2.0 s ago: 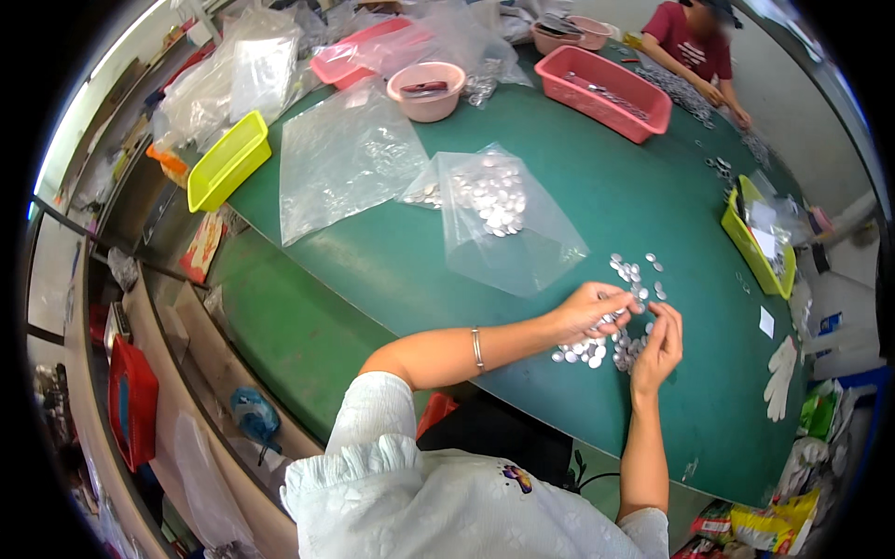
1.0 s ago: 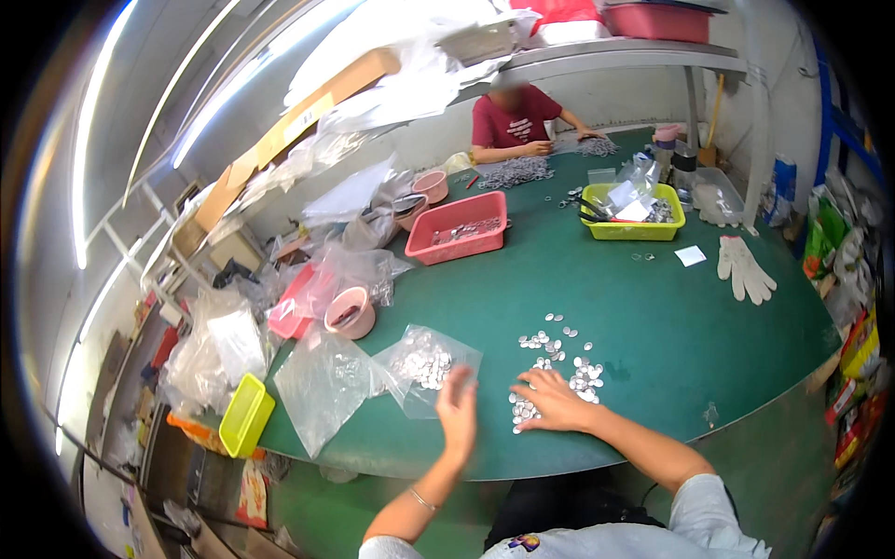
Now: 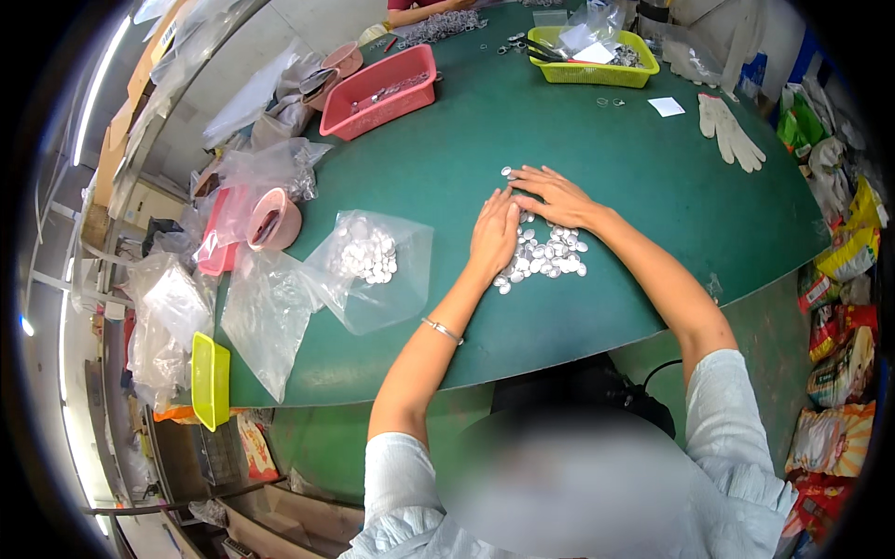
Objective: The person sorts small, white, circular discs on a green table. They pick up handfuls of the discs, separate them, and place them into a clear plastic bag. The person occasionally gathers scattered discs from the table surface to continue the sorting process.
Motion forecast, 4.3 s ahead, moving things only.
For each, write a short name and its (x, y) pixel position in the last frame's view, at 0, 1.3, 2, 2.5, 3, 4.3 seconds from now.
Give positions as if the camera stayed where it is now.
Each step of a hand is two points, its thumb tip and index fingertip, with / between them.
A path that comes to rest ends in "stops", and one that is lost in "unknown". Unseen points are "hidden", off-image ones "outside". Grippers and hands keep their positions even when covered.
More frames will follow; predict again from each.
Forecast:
pile of small white discs: (541, 252) (539, 249) (554, 264) (518, 269) stops
handful of small white discs: hidden hidden hidden (545, 209) (521, 227) (531, 233)
left hand: (517, 208)/(515, 194) (542, 246)/(536, 228) (550, 245)/(539, 224) (512, 207)/(503, 192) (496, 203)/(519, 184) (492, 205)/(487, 186)
right hand: (517, 208)/(513, 178) (536, 233)/(538, 216) (558, 190)/(562, 186) (528, 180)/(523, 188) (517, 207)/(502, 201) (537, 205)/(507, 202)

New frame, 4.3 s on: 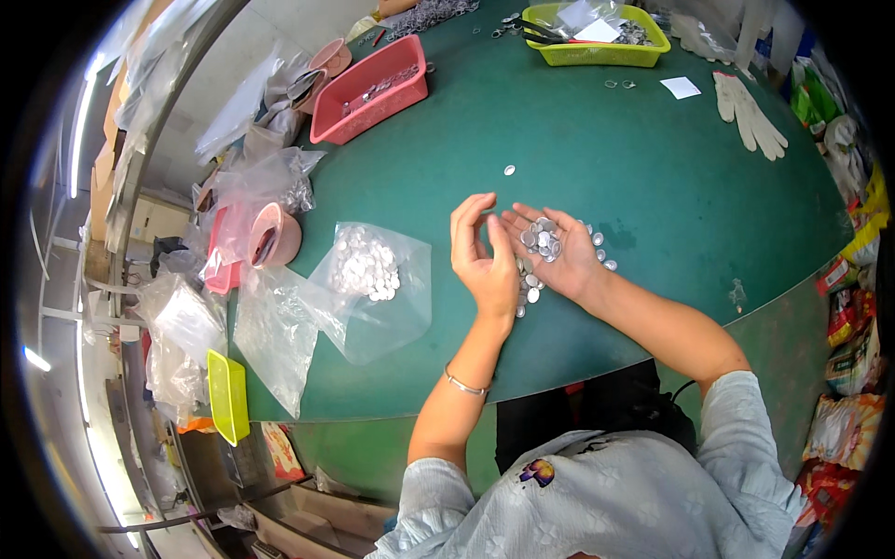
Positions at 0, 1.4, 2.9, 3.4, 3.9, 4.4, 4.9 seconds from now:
handful of small white discs: (541, 239) (545, 234) (547, 246) (541, 252) (589, 199) (634, 63) (562, 208)
left hand: (495, 217)/(487, 195) (471, 226)/(485, 237) (533, 244)/(527, 237) (511, 234)/(506, 226) (518, 234)/(511, 218) (520, 240)/(518, 229) (539, 234)/(531, 219)
right hand: (547, 208)/(513, 206) (553, 198)/(517, 198) (545, 208)/(508, 215) (529, 213)/(517, 235) (564, 172)/(565, 187) (615, 34)/(602, 38) (568, 175)/(534, 180)

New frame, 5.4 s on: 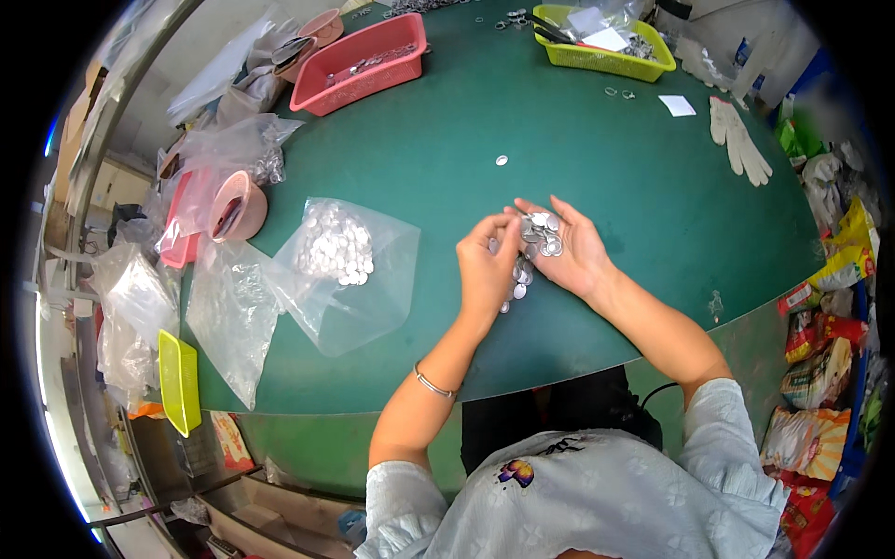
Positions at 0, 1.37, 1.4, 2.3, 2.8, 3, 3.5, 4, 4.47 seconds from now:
left hand: (518, 221)/(518, 220) (501, 224)/(503, 223) (491, 219)/(494, 220) (509, 224)/(512, 219) (531, 237)/(526, 231) (494, 219)/(511, 222) (526, 236)/(523, 227) (532, 245)/(522, 233) (504, 216)/(515, 226)
right hand: (552, 199)/(518, 204) (576, 184)/(524, 189) (577, 184)/(525, 189) (575, 185)/(524, 187) (558, 196)/(510, 204) (564, 193)/(513, 199) (552, 200)/(507, 208) (561, 199)/(514, 203) (565, 193)/(516, 198)

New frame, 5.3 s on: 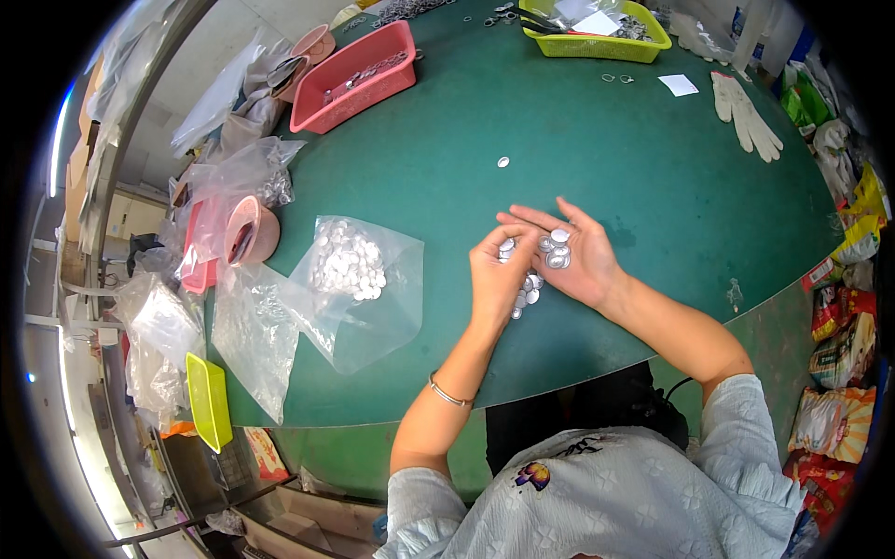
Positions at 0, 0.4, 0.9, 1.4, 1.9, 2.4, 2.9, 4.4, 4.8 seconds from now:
handful of small white discs: (554, 249) (554, 256) (554, 256) (556, 251) (554, 259) (557, 251) (559, 246) (514, 258) (535, 259)
left hand: (537, 239)/(535, 239) (535, 236)/(539, 235) (550, 252)/(546, 236) (525, 233)/(536, 234) (517, 232)/(523, 241) (541, 242)/(537, 226) (494, 220)/(507, 236) (514, 226)/(521, 236) (554, 250)/(551, 243)

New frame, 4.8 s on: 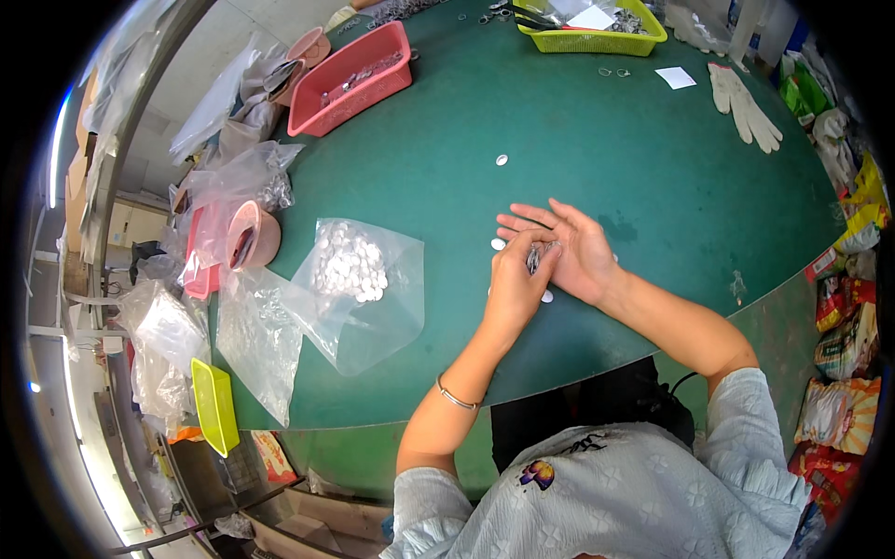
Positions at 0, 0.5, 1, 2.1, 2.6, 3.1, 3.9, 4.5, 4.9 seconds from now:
handful of small white discs: (536, 256) (536, 252) (497, 253) (468, 241) (485, 244) (400, 295) hidden hidden hidden
handful of small white discs: hidden hidden hidden hidden hidden hidden (560, 211) (506, 229) (479, 224)
left hand: (555, 246)/(551, 239) (560, 250)/(551, 238) (485, 224)/(495, 235) (435, 214)/(458, 193) (463, 207)/(491, 222) (385, 269)/(390, 269) (506, 248)/(527, 237) (489, 212)/(503, 197) (458, 214)/(471, 189)
right hand: (554, 199)/(512, 210) (558, 196)/(514, 205) (564, 186)/(517, 195) (509, 287)/(511, 268) (516, 264)/(523, 253) (507, 226)/(511, 228) (557, 176)/(541, 195) (517, 196)/(513, 190) (508, 160)/(507, 150)

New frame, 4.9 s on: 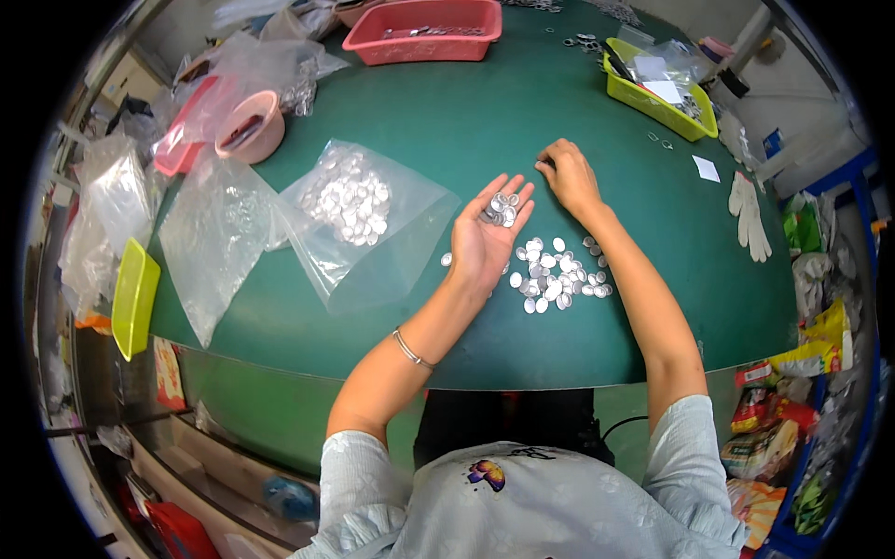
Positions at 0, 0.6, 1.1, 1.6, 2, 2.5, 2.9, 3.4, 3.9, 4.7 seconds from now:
handful of small white discs: (501, 210) (520, 216) (539, 240) (556, 224) (556, 222) (548, 228) stops
left hand: (489, 192)/(506, 176) (511, 203)/(527, 181) (529, 225)/(550, 206) (554, 246)/(552, 220) (558, 236)/(554, 222) (546, 244)/(545, 229) (522, 215)/(527, 211) (533, 217)/(532, 216) (547, 240)/(542, 223) (532, 228)/(524, 225)
right hand: (540, 168)/(543, 159) (556, 214)/(531, 215) (550, 222)/(529, 215) (584, 201)/(548, 193) (586, 201)/(547, 193) (580, 204)/(542, 199) (581, 206)/(546, 196) (577, 208)/(536, 198) (573, 208)/(532, 199) (583, 207)/(543, 194)

